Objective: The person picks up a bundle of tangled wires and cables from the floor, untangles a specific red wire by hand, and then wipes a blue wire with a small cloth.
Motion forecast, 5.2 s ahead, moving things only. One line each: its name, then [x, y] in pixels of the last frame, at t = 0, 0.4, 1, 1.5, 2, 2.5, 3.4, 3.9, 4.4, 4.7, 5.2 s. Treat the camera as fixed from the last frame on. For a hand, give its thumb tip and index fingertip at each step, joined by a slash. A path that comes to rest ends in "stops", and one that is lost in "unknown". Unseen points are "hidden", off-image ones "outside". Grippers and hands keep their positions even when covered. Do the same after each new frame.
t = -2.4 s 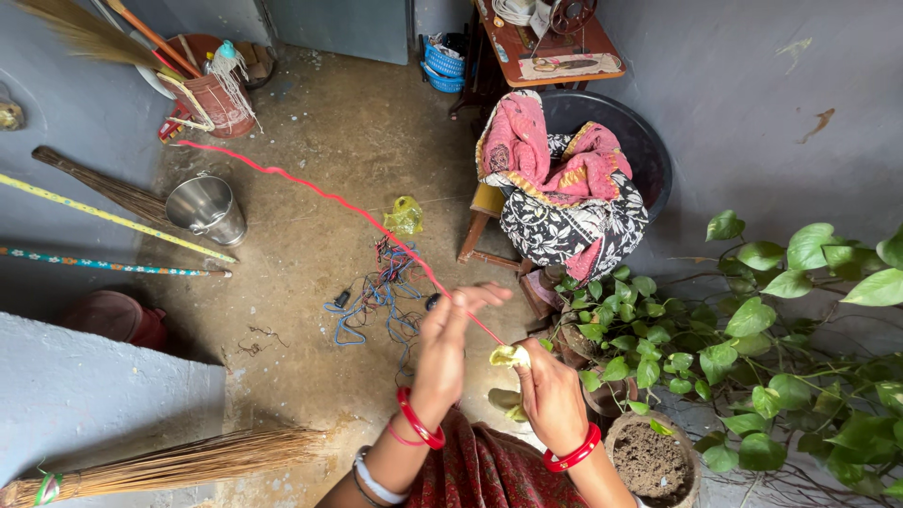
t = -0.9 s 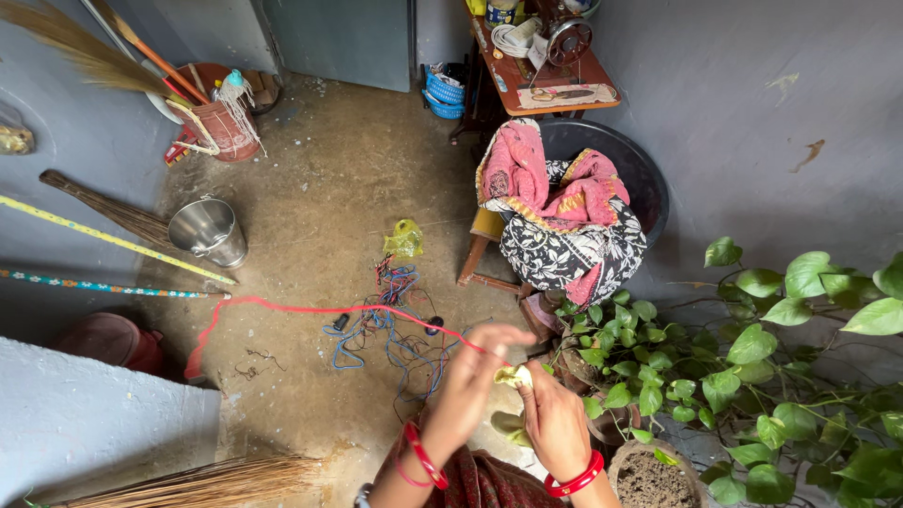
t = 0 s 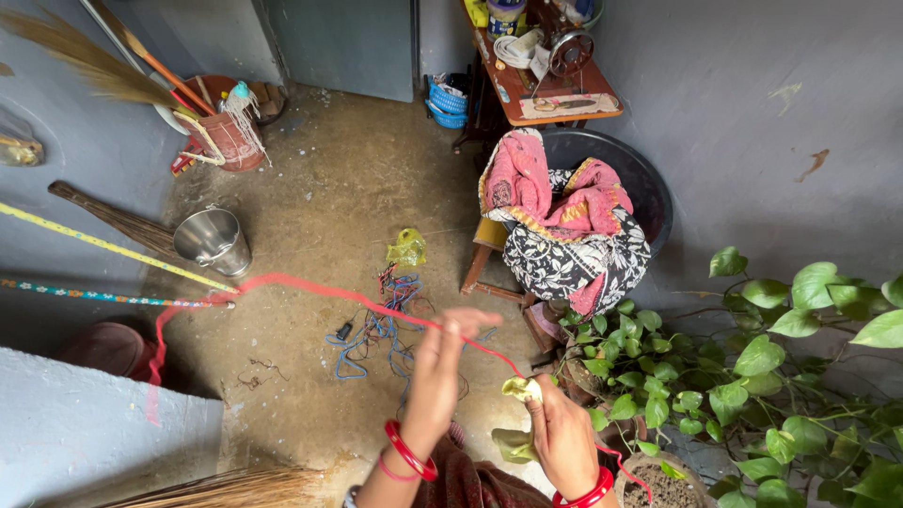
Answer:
red wire: [388, 312] [449, 337] [371, 288] [407, 296] [335, 289] [319, 314] [402, 333] [336, 333] [337, 311] [387, 348] [358, 348]
small yellow-green cloth: [519, 406] [520, 397] [513, 400] [513, 394] [520, 392] [571, 384] [532, 393] [542, 401] [542, 417] [547, 397] [535, 440]
left hand: [450, 320]/[482, 322] [507, 353]/[534, 367] [434, 299]/[463, 303] [486, 331]/[508, 345] [454, 313]/[479, 325] [422, 306]/[451, 315] [514, 359]/[512, 354] [517, 366]/[517, 360] [513, 370]/[513, 366] [513, 365]/[514, 361] [505, 355]/[509, 350]
right hand: [527, 394]/[532, 393] [522, 389]/[523, 373] [519, 394]/[524, 379] [521, 387]/[523, 376] [530, 377]/[525, 380] [608, 368]/[593, 349] [529, 393]/[538, 368] [549, 398]/[540, 373] [540, 399]/[530, 373] [552, 393]/[537, 369] [532, 385]/[525, 379]

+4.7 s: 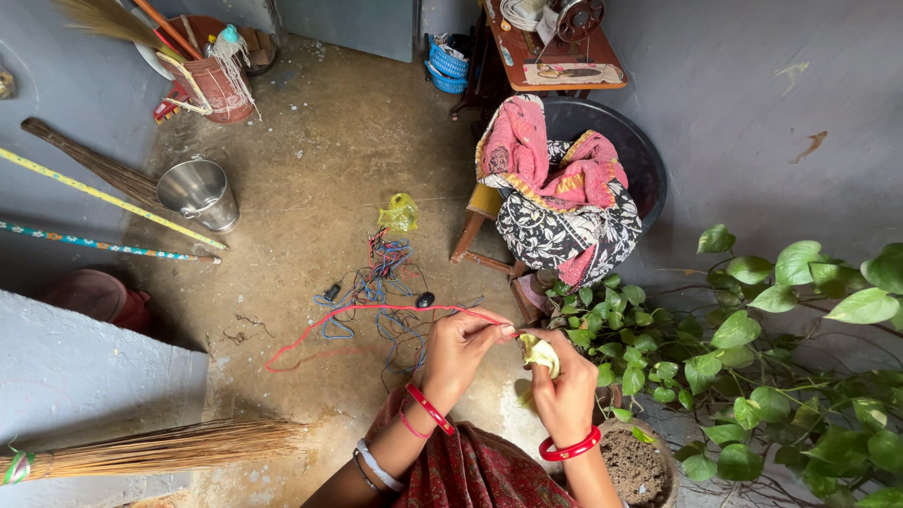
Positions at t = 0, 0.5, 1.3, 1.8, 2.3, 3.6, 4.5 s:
red wire: [381, 306] [352, 304] [390, 254] [446, 245] [468, 261] [425, 298] [601, 346]
small yellow-green cloth: [538, 361] [522, 402] [506, 389] [517, 298] [555, 221] stops
left hand: [506, 329]/[507, 326] [498, 320]/[503, 315] [481, 301]/[482, 305] [444, 287]/[461, 283] [450, 288]/[465, 306] [423, 270]/[423, 233] [498, 349]/[502, 329]
right hand: [542, 358]/[529, 334] [523, 350]/[516, 344] [529, 341]/[510, 351] [551, 276]/[539, 276] [487, 265]/[470, 237] [457, 359]/[442, 330] [498, 330]/[495, 299]

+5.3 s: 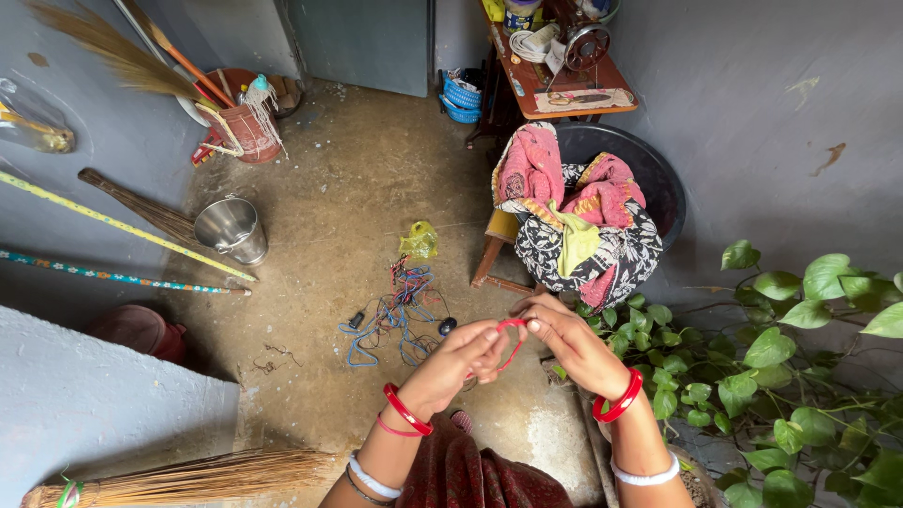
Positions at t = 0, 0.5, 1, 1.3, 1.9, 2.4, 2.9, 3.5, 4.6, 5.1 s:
red wire: [509, 327] [492, 299] [471, 300] [470, 310] [468, 310] [486, 309] [498, 340] [514, 368] [459, 331] [510, 346]
left hand: [495, 330]/[500, 353] [460, 305]/[471, 326] [437, 297]/[462, 273] [435, 299]/[454, 273] [443, 306]/[464, 281] [483, 334]/[502, 304] [499, 348]/[507, 341] [499, 372]/[506, 384] [454, 314]/[467, 294] [507, 357]/[515, 355]
right hand: [530, 327]/[526, 337] [516, 331]/[504, 349] [519, 360]/[511, 333] [501, 379]/[495, 350] [480, 389]/[481, 370] [496, 381]/[499, 377] [529, 374]/[520, 356] [520, 347]/[520, 356] [523, 397]/[499, 367] [513, 386]/[528, 368]

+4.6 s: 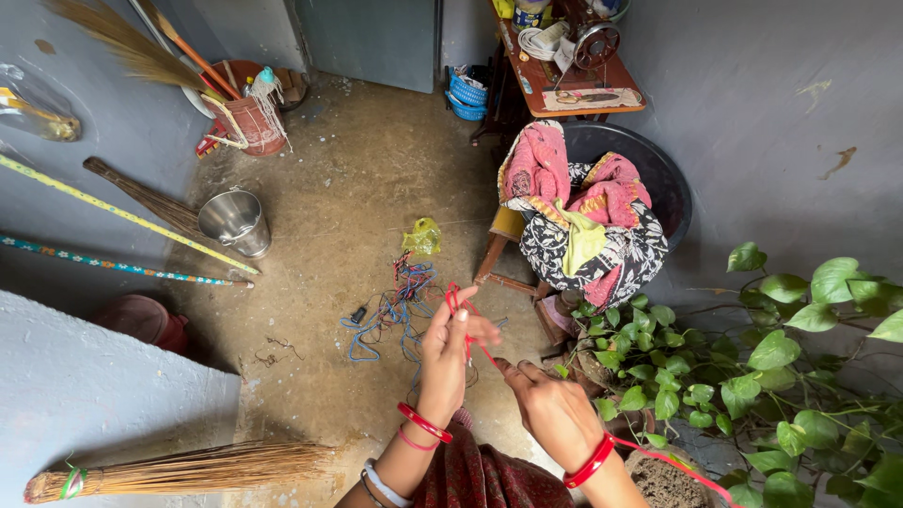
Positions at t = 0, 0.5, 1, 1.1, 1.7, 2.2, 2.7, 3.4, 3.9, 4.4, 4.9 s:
red wire: [466, 327] [517, 343] [518, 369] [518, 377] [512, 349] [462, 323] [472, 321] [525, 371] [517, 379] [490, 321] [490, 332]
left hand: [461, 311]/[474, 291] [513, 355]/[521, 353] [513, 372]/[520, 390] [508, 373]/[512, 392] [480, 332]/[483, 365] [461, 313]/[474, 314] [483, 321]/[495, 322] [542, 391]/[542, 388] [506, 342]/[497, 368] [464, 312]/[479, 323] [473, 313]/[486, 318]
right hand: [529, 395]/[505, 364] [520, 384]/[536, 366] [525, 370]/[534, 359] [531, 366]/[535, 356] [542, 357]/[530, 334] [519, 394]/[505, 366] [549, 406]/[518, 368] [536, 381]/[537, 356] [522, 347]/[524, 359] [525, 369]/[517, 337] [507, 391]/[503, 374]

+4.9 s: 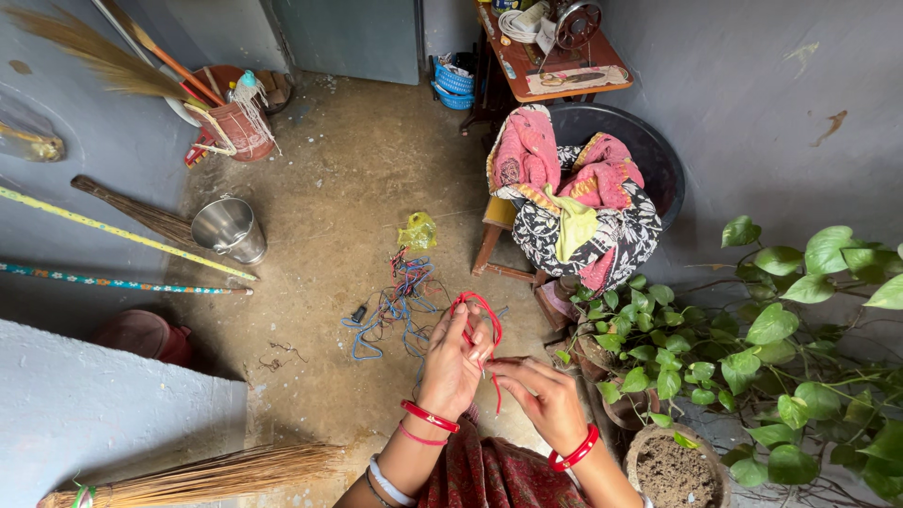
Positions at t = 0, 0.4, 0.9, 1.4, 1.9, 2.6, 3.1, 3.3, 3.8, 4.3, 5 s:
red wire: [480, 325] [485, 331] [485, 326] [474, 318] [484, 335] [491, 338] [499, 339] [507, 335] [524, 370] [524, 373] [523, 365]
left hand: [461, 307]/[474, 311] [476, 316]/[492, 317] [455, 315]/[504, 321] [497, 326]/[490, 290] [468, 311]/[502, 301] [494, 332]/[511, 335] [492, 326]/[504, 346] [504, 347]/[518, 342] [523, 385]/[530, 371] [520, 382]/[519, 380] [513, 374]/[511, 362]
right hand: [499, 383]/[495, 366] [506, 370]/[509, 356] [500, 373]/[503, 358] [496, 378]/[509, 338] [508, 370]/[514, 349] [505, 378]/[508, 359] [496, 384]/[503, 372] [504, 384]/[513, 370] [539, 365]/[533, 350] [530, 381]/[531, 369] [524, 369]/[531, 360]

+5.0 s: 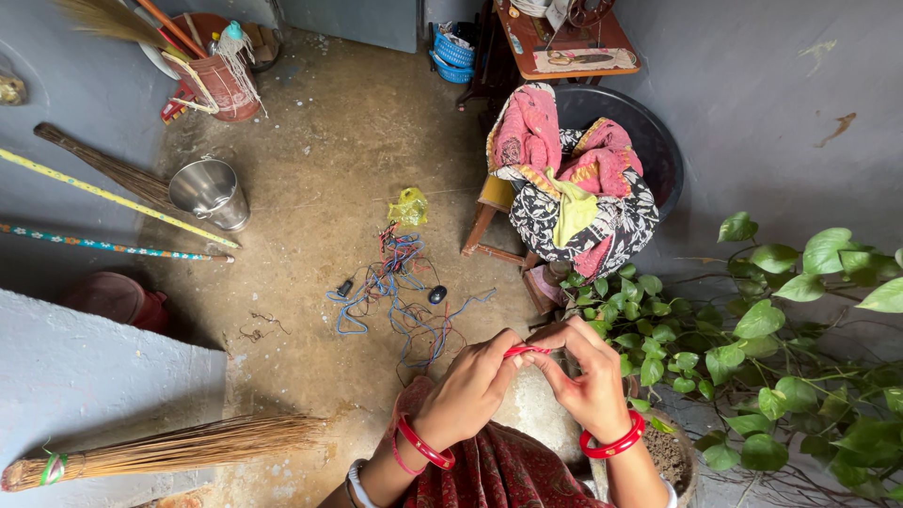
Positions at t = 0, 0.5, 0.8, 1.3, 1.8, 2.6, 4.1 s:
left hand: [516, 361]/[514, 348] [519, 361]/[520, 352] [521, 363]/[519, 354] [518, 354]/[508, 349] [515, 347]/[514, 322] [516, 341]/[508, 335] [510, 359]/[516, 311]
right hand: [527, 356]/[535, 347] [534, 361]/[538, 354] [535, 360]/[537, 352] [538, 351]/[539, 345] [536, 356]/[540, 336] [528, 345]/[533, 326] [531, 361]/[521, 354]

